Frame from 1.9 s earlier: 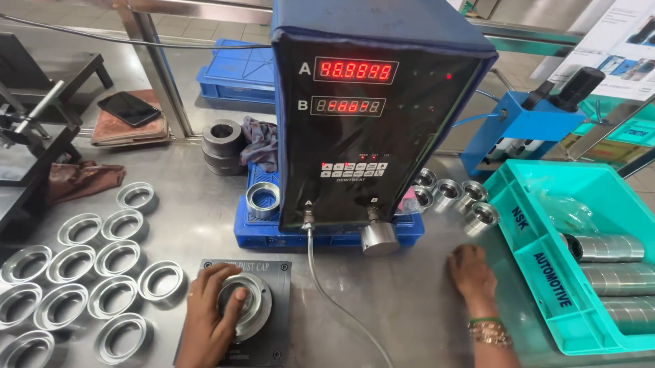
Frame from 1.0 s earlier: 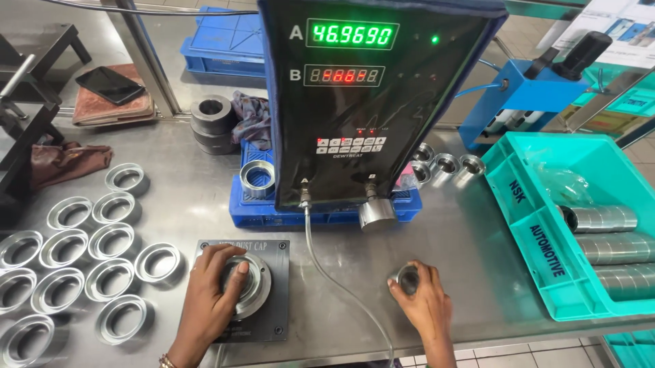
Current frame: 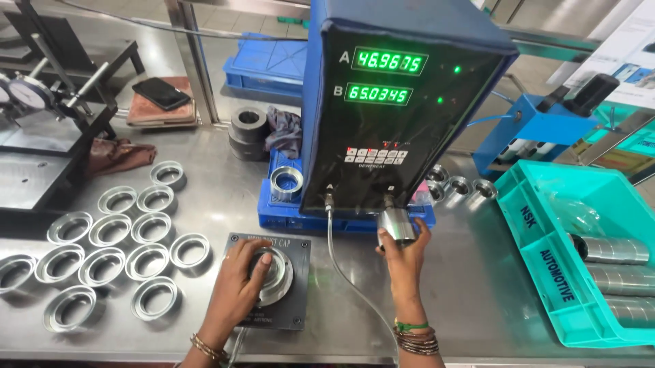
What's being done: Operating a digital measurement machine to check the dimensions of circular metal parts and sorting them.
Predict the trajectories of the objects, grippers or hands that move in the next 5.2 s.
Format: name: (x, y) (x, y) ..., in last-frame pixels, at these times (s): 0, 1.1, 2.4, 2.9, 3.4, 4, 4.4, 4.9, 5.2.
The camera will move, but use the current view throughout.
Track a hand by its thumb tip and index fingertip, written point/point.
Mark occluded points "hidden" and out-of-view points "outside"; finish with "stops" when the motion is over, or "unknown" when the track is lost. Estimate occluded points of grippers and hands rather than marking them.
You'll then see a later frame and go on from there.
shiny metal ring: (266, 270) (188, 301) hidden (175, 254) (144, 260) (148, 254) stops
shiny metal ring: (397, 227) (263, 272) (255, 268) (255, 268) (255, 268) (263, 272) (263, 272) (264, 272) (268, 268)
shiny metal ring: hidden hidden (440, 213) (440, 215) (410, 305) (391, 303) (394, 244) (392, 232) (397, 251)
shiny metal ring: (437, 174) hidden (438, 183) (441, 194) (409, 264) (398, 262) stops
shiny metal ring: (483, 191) (483, 191) (489, 188) (482, 216) (456, 291) (441, 288) stops
shiny metal ring: (457, 188) (457, 188) (461, 183) (463, 194) (438, 258) (429, 255) stops
left hand: (269, 257)/(268, 245) (209, 312)/(189, 278) (187, 266)/(184, 248) (197, 257)/(180, 238) (192, 245)/(180, 234) (275, 253)/(269, 249) (274, 254)/(270, 252) (274, 254)/(269, 251) (287, 272)/(269, 245)
right hand: (383, 231)/(413, 220) (263, 297)/(278, 253) (445, 204)/(456, 186) (446, 218)/(443, 202) (419, 290)/(418, 271) (378, 313)/(396, 280) (384, 249)/(410, 236) (410, 227)/(388, 223) (406, 242)/(388, 238)

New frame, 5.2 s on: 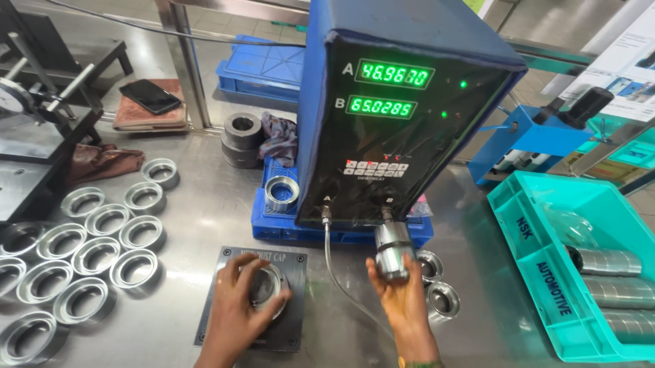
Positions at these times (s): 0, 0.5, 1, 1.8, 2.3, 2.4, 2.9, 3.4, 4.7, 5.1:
shiny metal ring: (262, 285) (219, 282) (134, 317) (111, 318) stops
shiny metal ring: (394, 262) (286, 295) (260, 285) (255, 289) (256, 290) (258, 289) (226, 272) (187, 306) (136, 278) (136, 278)
shiny metal ring: (397, 276) (397, 276) (394, 272) (396, 250) (391, 250) (390, 265) (283, 298) (243, 296) (253, 289) (253, 293)
shiny metal ring: (441, 301) (441, 301) (441, 301) (441, 301) (441, 301) (441, 301) (441, 301) (441, 301) (396, 247) (392, 245)
left hand: (284, 291)/(263, 262) (255, 290)/(220, 250) (167, 318)/(140, 296) (262, 275)/(260, 267) (266, 277)/(261, 268) (273, 287)/(259, 265) (256, 288)/(219, 248) (213, 315)/(185, 285) (252, 273)/(250, 262) (253, 276)/(252, 266)
right hand: (406, 255)/(386, 250) (264, 324)/(277, 265) (360, 281)/(367, 272) (384, 257)/(409, 245) (413, 248)/(384, 244) (408, 258)/(382, 252) (272, 315)/(289, 266) (234, 327)/(247, 264) (389, 255)/(415, 248) (390, 251)/(413, 235)

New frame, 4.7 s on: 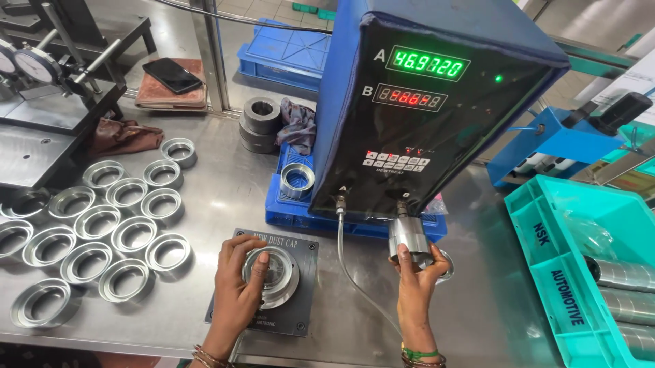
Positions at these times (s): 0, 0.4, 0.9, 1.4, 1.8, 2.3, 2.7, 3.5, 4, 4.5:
shiny metal ring: (268, 270) (268, 274) (271, 273) (178, 263) (180, 304) (152, 274) (136, 275) stops
shiny metal ring: (409, 241) (405, 238) (410, 241) (404, 286) (272, 274) (278, 270) (269, 270) (266, 270) (273, 269) (199, 262)
shiny metal ring: (440, 266) (440, 266) (440, 266) (440, 266) (440, 266) (439, 264) (412, 287) (405, 241) (404, 242) (407, 274)
left hand: (266, 256)/(264, 244) (268, 258)/(266, 249) (295, 295)/(270, 246) (217, 273)/(183, 242) (210, 308)/(187, 278) (190, 269)/(177, 253) (250, 251)/(246, 242) (253, 255)/(247, 244) (294, 291)/(273, 245) (223, 267)/(195, 243)
right hand: (402, 248)/(428, 243) (403, 244)/(427, 230) (418, 245)/(415, 236) (408, 279)/(412, 261) (250, 304)/(261, 246) (424, 279)/(437, 266) (399, 289)/(417, 269) (432, 237)/(400, 231) (424, 238)/(404, 233) (421, 265)/(415, 257)

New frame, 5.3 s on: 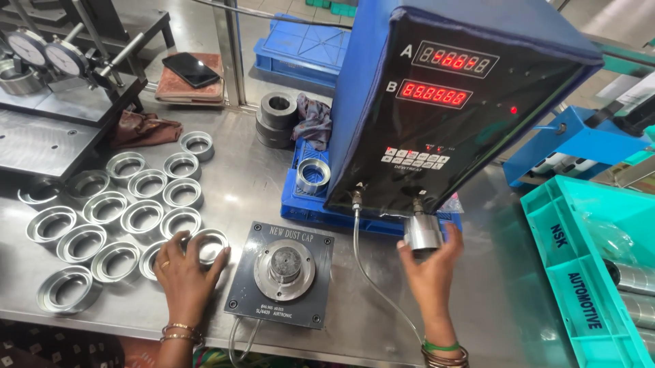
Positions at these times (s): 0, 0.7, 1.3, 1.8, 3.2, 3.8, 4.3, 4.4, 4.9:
shiny metal ring: (209, 248) (211, 250) (190, 242) stops
shiny metal ring: (424, 234) (415, 285) (264, 279) (276, 277) (290, 276) (177, 294) hidden hidden hidden
purple floral cloth: (313, 121) (313, 121) (313, 121) (313, 121) (313, 121) (313, 121) (310, 117) (310, 110) (293, 197)
left hand: (229, 255)/(205, 239) (228, 262)/(206, 240) (227, 269)/(215, 248) (296, 298)/(282, 239) (314, 298)/(305, 244) (210, 295)/(184, 265) (313, 138)/(309, 101) (317, 134)/(323, 102) (239, 224)/(284, 240)
right hand: (425, 240)/(442, 233) (428, 274)/(432, 261) (265, 297)/(276, 242) (427, 287)/(436, 272) (407, 321)/(424, 278) (403, 319)/(422, 274) (407, 309)/(415, 272) (415, 297)/(413, 273) (393, 287)/(361, 245)

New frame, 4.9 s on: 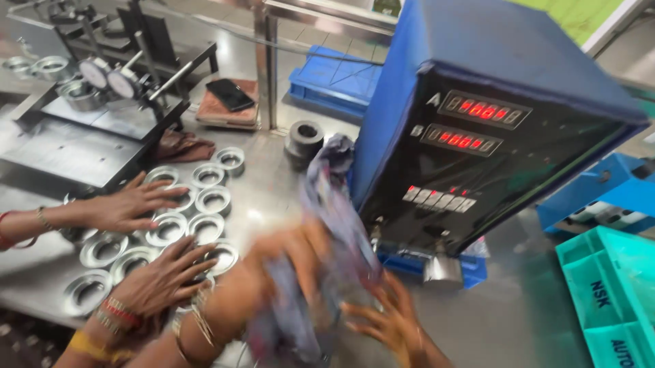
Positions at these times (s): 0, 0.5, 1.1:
purple floral cloth: (317, 245) (377, 330) (440, 325)
left hand: (264, 269)/(305, 283) (319, 312)/(333, 276) outside/(397, 310)
right hand: (412, 335)/(381, 284) (492, 336)/(483, 363) (567, 340)/(523, 317)

